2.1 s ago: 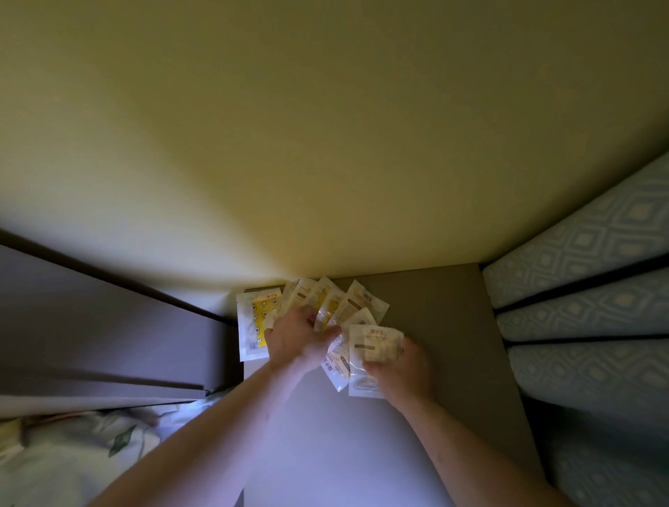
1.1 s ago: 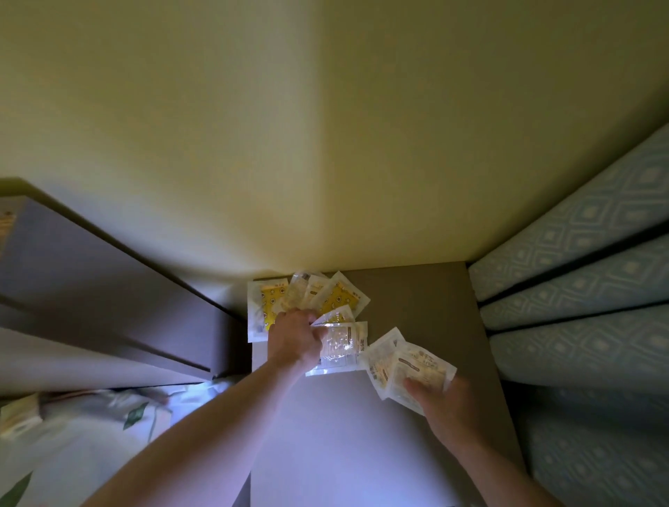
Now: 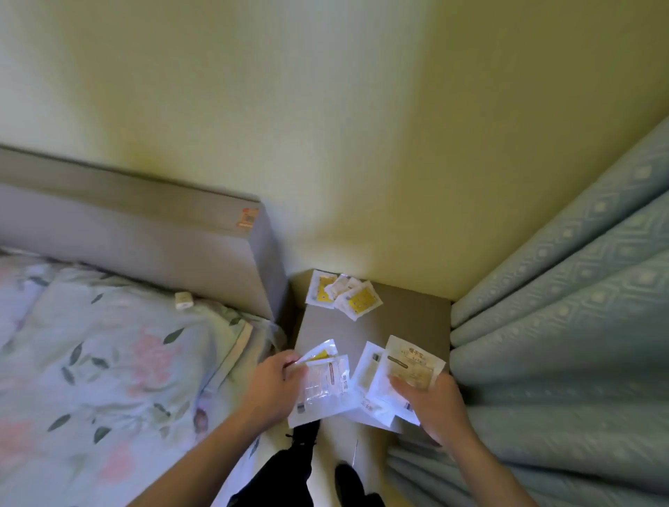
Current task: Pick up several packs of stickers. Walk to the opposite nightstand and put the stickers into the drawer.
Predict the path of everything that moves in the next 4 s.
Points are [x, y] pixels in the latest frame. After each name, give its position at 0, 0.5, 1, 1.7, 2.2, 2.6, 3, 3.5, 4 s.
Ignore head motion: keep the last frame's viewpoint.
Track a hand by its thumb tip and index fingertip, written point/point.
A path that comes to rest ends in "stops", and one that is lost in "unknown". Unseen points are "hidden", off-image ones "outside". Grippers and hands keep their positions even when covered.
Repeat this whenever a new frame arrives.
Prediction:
bunch of white sticker packs: [397, 378] [338, 452] outside hidden hidden hidden hidden hidden hidden
white sticker pack with printed back: [320, 389] outside outside hidden hidden hidden hidden hidden hidden
yellow sticker pack: [319, 353] [220, 500] outside hidden hidden hidden hidden hidden hidden
left hand: [301, 369]/[299, 381] outside outside unknown
right hand: [391, 385]/[398, 376] [346, 454]/[334, 435] outside unknown

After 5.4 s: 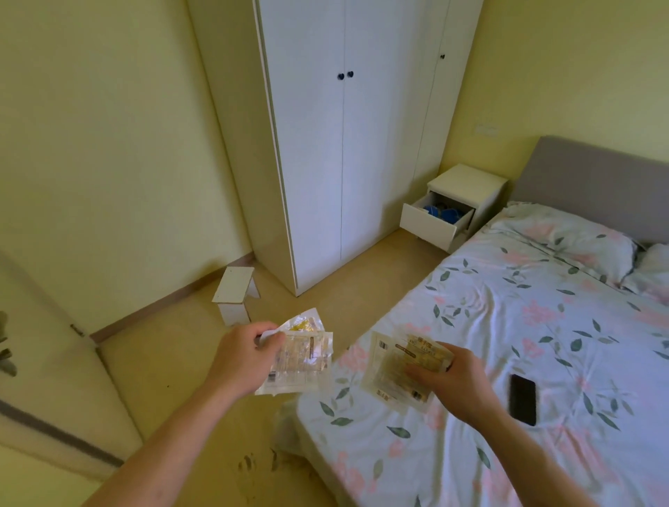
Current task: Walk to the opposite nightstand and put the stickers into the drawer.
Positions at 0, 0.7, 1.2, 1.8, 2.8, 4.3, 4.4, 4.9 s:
bunch of white sticker packs: [406, 370] [322, 239] [309, 200] [353, 185] [425, 153] [448, 214] stops
white sticker pack with printed back: [298, 362] [270, 247] [269, 202] [329, 183] [392, 155] [420, 198] stops
yellow sticker pack: [303, 324] [276, 228] [277, 192] [338, 177] [400, 151] [423, 198] stops
left hand: [280, 333]/[284, 346] [260, 225]/[255, 243] [265, 183]/[258, 200] [329, 171]/[328, 173] [391, 146]/[391, 150] [416, 194]/[417, 194] stops
right hand: [410, 369]/[412, 358] [330, 245]/[334, 241] [316, 207]/[320, 204] [358, 191]/[362, 189] [428, 157]/[431, 157] [451, 213]/[451, 215] stops

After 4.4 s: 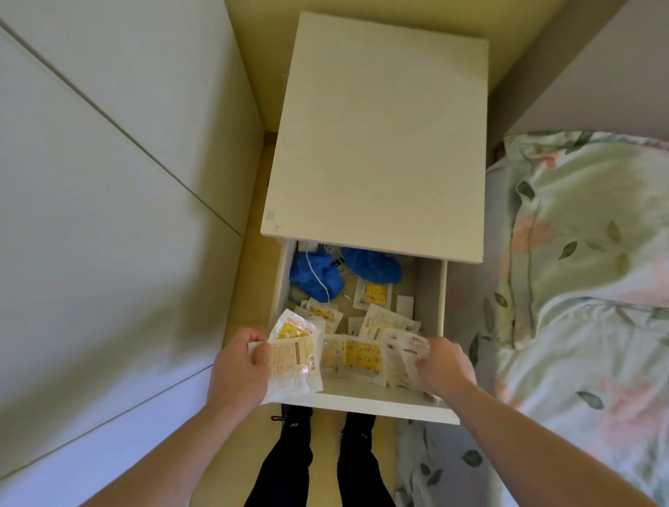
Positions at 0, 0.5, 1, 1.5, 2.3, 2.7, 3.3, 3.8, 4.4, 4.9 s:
white sticker pack with printed back: [290, 366] [295, 365] [325, 375] [330, 353] [304, 340] [325, 340] [318, 338] [313, 340] [312, 341] [302, 343]
yellow sticker pack: [294, 329] [297, 331] [329, 338] [382, 340] [394, 357] [393, 352] [398, 356] [402, 349] [400, 360] [400, 360]
left hand: [262, 342]/[266, 344] [270, 342]/[272, 343] [299, 344]/[303, 345] [300, 340]/[305, 333] [296, 374]/[291, 349] [331, 371]/[326, 339] [347, 374]/[314, 332] [331, 373]/[295, 341] [318, 372]/[307, 334] [295, 380]/[301, 343]
right hand: [427, 361]/[416, 355] [416, 361]/[418, 330] [390, 343]/[395, 332] [409, 319]/[401, 318] [423, 353]/[408, 334] [408, 387]/[384, 360] [404, 393]/[396, 388] [393, 382]/[384, 344] [338, 348]/[333, 332] [323, 358]/[316, 357]

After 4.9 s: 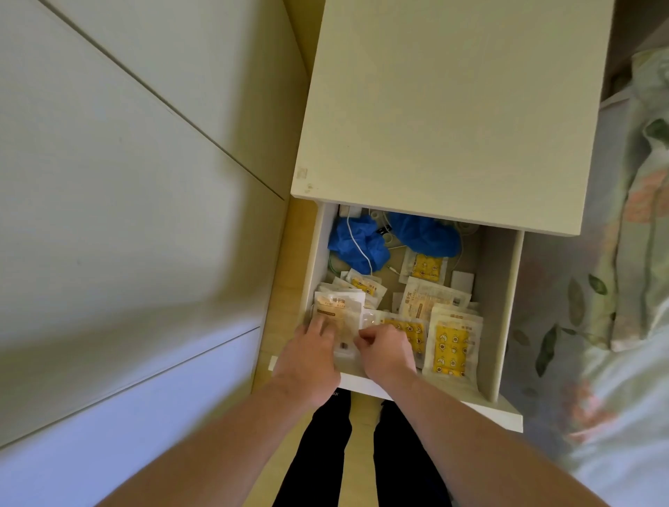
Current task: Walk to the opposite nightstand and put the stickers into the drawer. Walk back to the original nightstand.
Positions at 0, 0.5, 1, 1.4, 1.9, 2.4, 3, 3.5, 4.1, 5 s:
white sticker pack with printed back: [338, 319] [340, 322] [338, 347] [338, 347] hidden hidden hidden hidden hidden hidden
left hand: [327, 359]/[337, 319] [332, 360]/[338, 321] [322, 465]/[361, 381] unknown
right hand: [360, 338]/[353, 335] [379, 354]/[369, 319] outside/[492, 431] unknown

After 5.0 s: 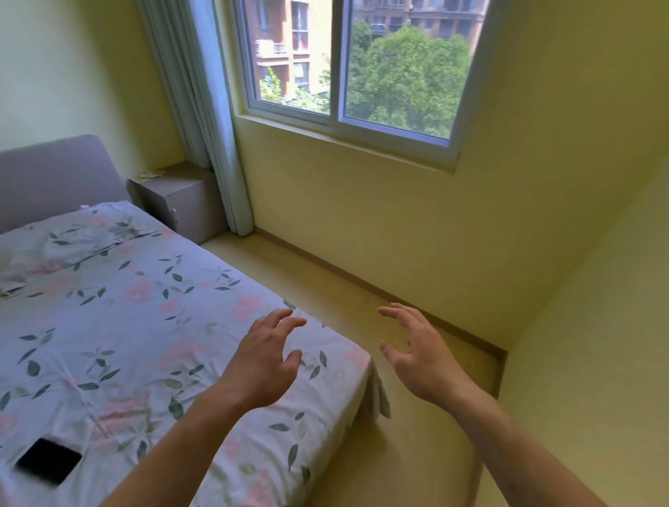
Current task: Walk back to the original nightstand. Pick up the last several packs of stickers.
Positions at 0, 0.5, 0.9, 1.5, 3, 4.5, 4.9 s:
left hand: [299, 347]/[305, 317] [345, 241]/[344, 225] [373, 197]/[371, 186] [340, 172]/[333, 164] [189, 124]/[181, 120] [140, 155]/[139, 157] [146, 171]/[142, 174]
right hand: [379, 342]/[377, 306] [402, 233]/[396, 214] [412, 195]/[405, 181] [371, 159]/[361, 149] [209, 116]/[201, 112] [161, 151]/[161, 151] [154, 170]/[163, 171]

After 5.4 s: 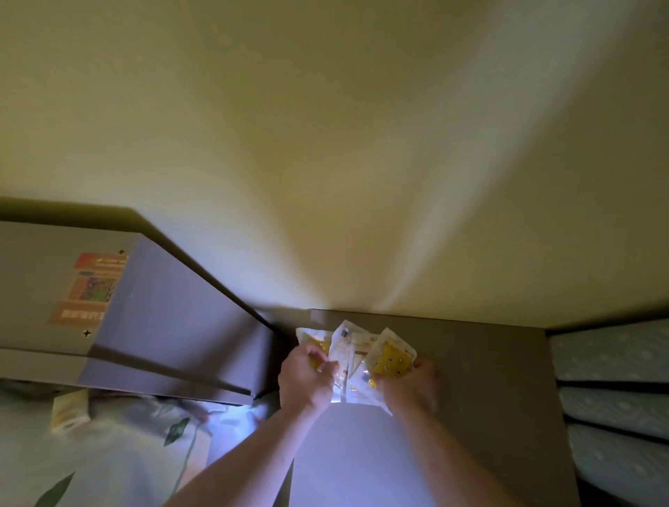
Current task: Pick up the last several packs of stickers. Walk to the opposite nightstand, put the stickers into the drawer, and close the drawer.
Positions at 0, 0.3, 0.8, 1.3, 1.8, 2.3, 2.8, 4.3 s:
bunch of white and yellow sticker packs: [326, 353] [335, 363] [340, 411] outside outside hidden hidden hidden
bunch of yellow sticker packs: [385, 365] [374, 385] [374, 436] outside outside hidden hidden hidden
left hand: [337, 362]/[325, 361] [332, 378]/[327, 371] [334, 435]/[337, 427] outside unknown
right hand: [366, 378]/[402, 366] [363, 395]/[395, 382] [353, 448]/[374, 420] outside outside unknown

